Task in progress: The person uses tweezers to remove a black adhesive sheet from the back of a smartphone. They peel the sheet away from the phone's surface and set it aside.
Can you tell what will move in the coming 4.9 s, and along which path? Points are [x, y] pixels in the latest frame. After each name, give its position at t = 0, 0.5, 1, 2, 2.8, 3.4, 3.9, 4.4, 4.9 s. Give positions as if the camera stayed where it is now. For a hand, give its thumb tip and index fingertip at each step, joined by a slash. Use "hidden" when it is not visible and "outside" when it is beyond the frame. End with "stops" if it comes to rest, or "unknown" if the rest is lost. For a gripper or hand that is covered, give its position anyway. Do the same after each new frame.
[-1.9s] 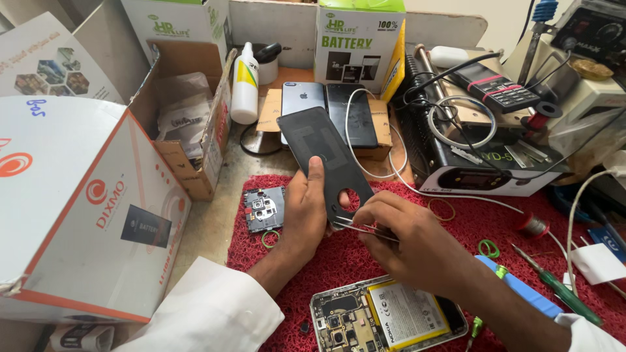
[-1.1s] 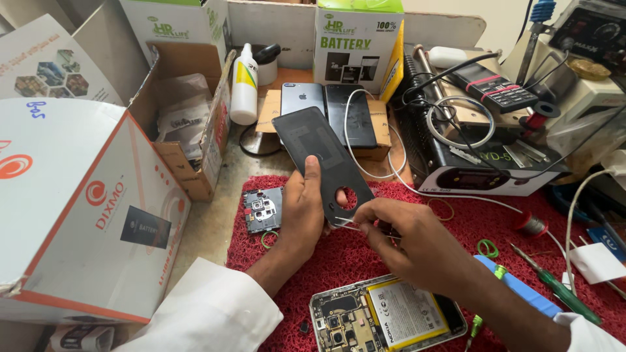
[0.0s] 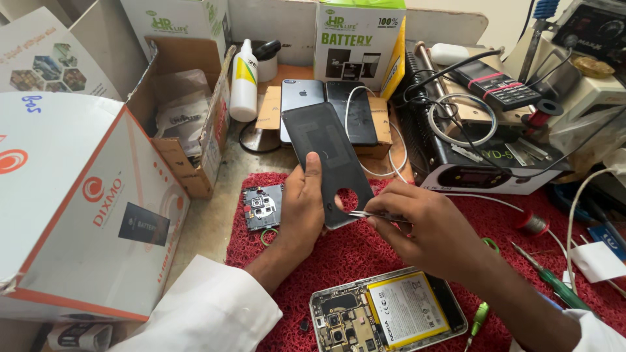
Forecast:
metal tweezers: [379, 217] [377, 220] [374, 217] [380, 219] [376, 221] [373, 221] [375, 217] [378, 214] [363, 206]
right hand: [371, 224]/[370, 214] [366, 227]/[365, 216] [364, 223]/[360, 210] [371, 226]/[365, 213] [366, 230]/[357, 216] [360, 230]/[356, 216] [360, 223]/[356, 206] [374, 223]/[374, 211] [372, 211]/[365, 199]

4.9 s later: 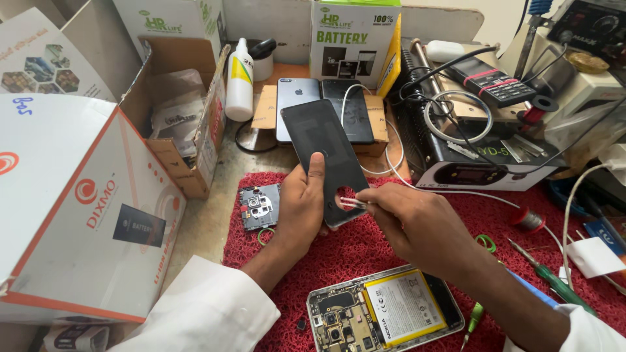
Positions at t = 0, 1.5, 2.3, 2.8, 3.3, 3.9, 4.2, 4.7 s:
black phone back cover: [326, 159] [324, 157] [329, 160] [338, 168] [362, 187] stops
metal tweezers: [360, 204] [364, 210] [356, 210] [372, 203] [366, 222] [360, 226] [359, 222] [362, 228]
left hand: [317, 155]/[336, 177] [312, 155]/[332, 176] [321, 158]/[338, 176] [326, 159]/[341, 180] [338, 165]/[357, 185] [342, 171]/[359, 186] stops
right hand: [369, 209]/[362, 197] [370, 215]/[370, 206] [376, 216]/[360, 207] [372, 220]/[362, 204] [379, 228]/[361, 218] [370, 236]/[363, 223] [370, 229]/[361, 219] [372, 234]/[367, 224]

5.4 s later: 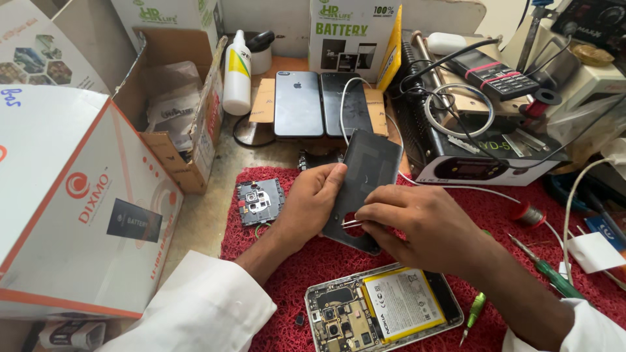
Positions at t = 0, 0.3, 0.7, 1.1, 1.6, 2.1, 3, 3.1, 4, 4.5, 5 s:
right hand: [366, 230]/[363, 219] [371, 226]/[365, 216] [371, 227]/[362, 215] [373, 230]/[366, 219] [373, 230]/[362, 220] [379, 226]/[364, 214] [374, 234]/[366, 222] [371, 235]/[366, 224] [372, 238]/[361, 221] [378, 231]/[360, 217] [365, 235]/[359, 223]

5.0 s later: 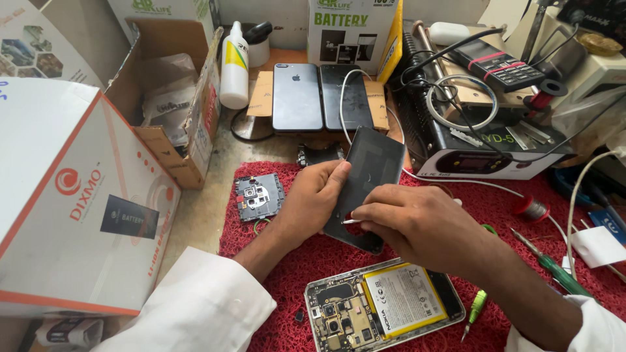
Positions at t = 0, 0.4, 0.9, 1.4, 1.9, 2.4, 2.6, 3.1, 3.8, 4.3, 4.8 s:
black phone back cover: [366, 185] [366, 185] [367, 185] [364, 178] [359, 174] [360, 172] [360, 170] [351, 159] [332, 140] [343, 155] [356, 165]
metal tweezers: [355, 221] [359, 222] [358, 221] [362, 208] [377, 206] [378, 203] [380, 194] [388, 192] [381, 194] [376, 190] [382, 182]
left hand: [346, 164]/[360, 182] [347, 166]/[360, 183] [348, 164]/[360, 182] [341, 162]/[356, 173] [338, 160]/[354, 166] [338, 161]/[353, 163] [337, 159]/[352, 162] [328, 154]/[340, 150] [329, 157]/[318, 139] [336, 163]/[331, 146] [358, 183]/[343, 146]
right hand: [365, 230]/[359, 218] [367, 237]/[361, 218] [363, 233]/[358, 218] [368, 210]/[364, 201] [371, 216]/[370, 206] [372, 214]/[370, 202] [377, 201]/[375, 188] [387, 201]/[384, 187] [381, 205]/[379, 193] [381, 201]/[378, 191] [385, 191]/[379, 180]

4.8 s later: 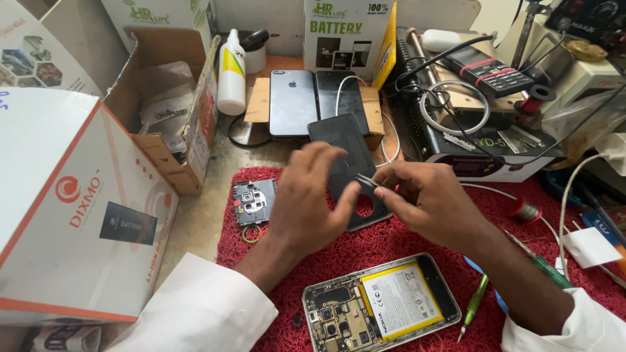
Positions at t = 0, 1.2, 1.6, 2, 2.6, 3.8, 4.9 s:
black phone back cover: [352, 168] [352, 168] [331, 177] [335, 188] [328, 175] [368, 159] [342, 177]
metal tweezers: [378, 186] [376, 186] [387, 184] [381, 197] [380, 180] [440, 140] [442, 154]
left hand: [354, 188]/[338, 151] [325, 158]/[324, 163] [303, 150]/[302, 167] [342, 193]/[332, 199] [328, 175]/[313, 153] [334, 154]/[338, 128] [395, 213]/[364, 117]
right hand: [380, 195]/[374, 185] [385, 193]/[382, 189] [383, 195]/[393, 188] [379, 207]/[399, 199] [376, 190]/[388, 192] [407, 143]/[418, 109] [414, 144]/[407, 154]

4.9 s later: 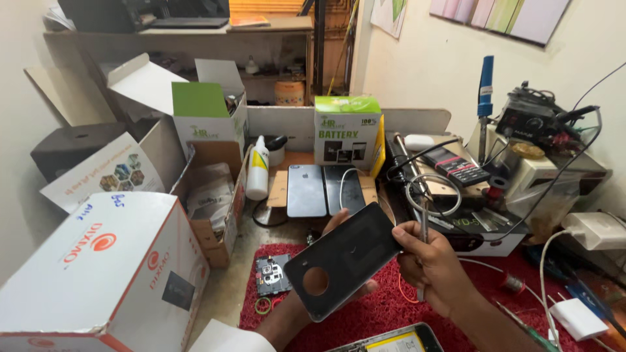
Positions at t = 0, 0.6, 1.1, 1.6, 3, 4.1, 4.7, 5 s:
black phone back cover: [344, 260] [332, 233] [349, 252] [355, 255] [357, 256] [347, 229] [336, 227] [337, 228]
metal tweezers: [424, 240] [382, 252] [368, 263] [370, 265] [375, 277] [376, 277] stops
left hand: [386, 289]/[357, 216] [340, 255]/[348, 216] [351, 272]/[353, 253] [355, 275]/[359, 253] [346, 273]/[359, 258] [342, 251]/[351, 235] [330, 241]/[328, 221] [330, 240]/[327, 222]
right hand: [400, 231]/[397, 239] [377, 257]/[378, 245] [371, 274]/[370, 268] [370, 276]/[372, 267] [376, 285]/[373, 274] [384, 288]/[369, 275] [385, 281]/[374, 268] [384, 283]/[373, 270]

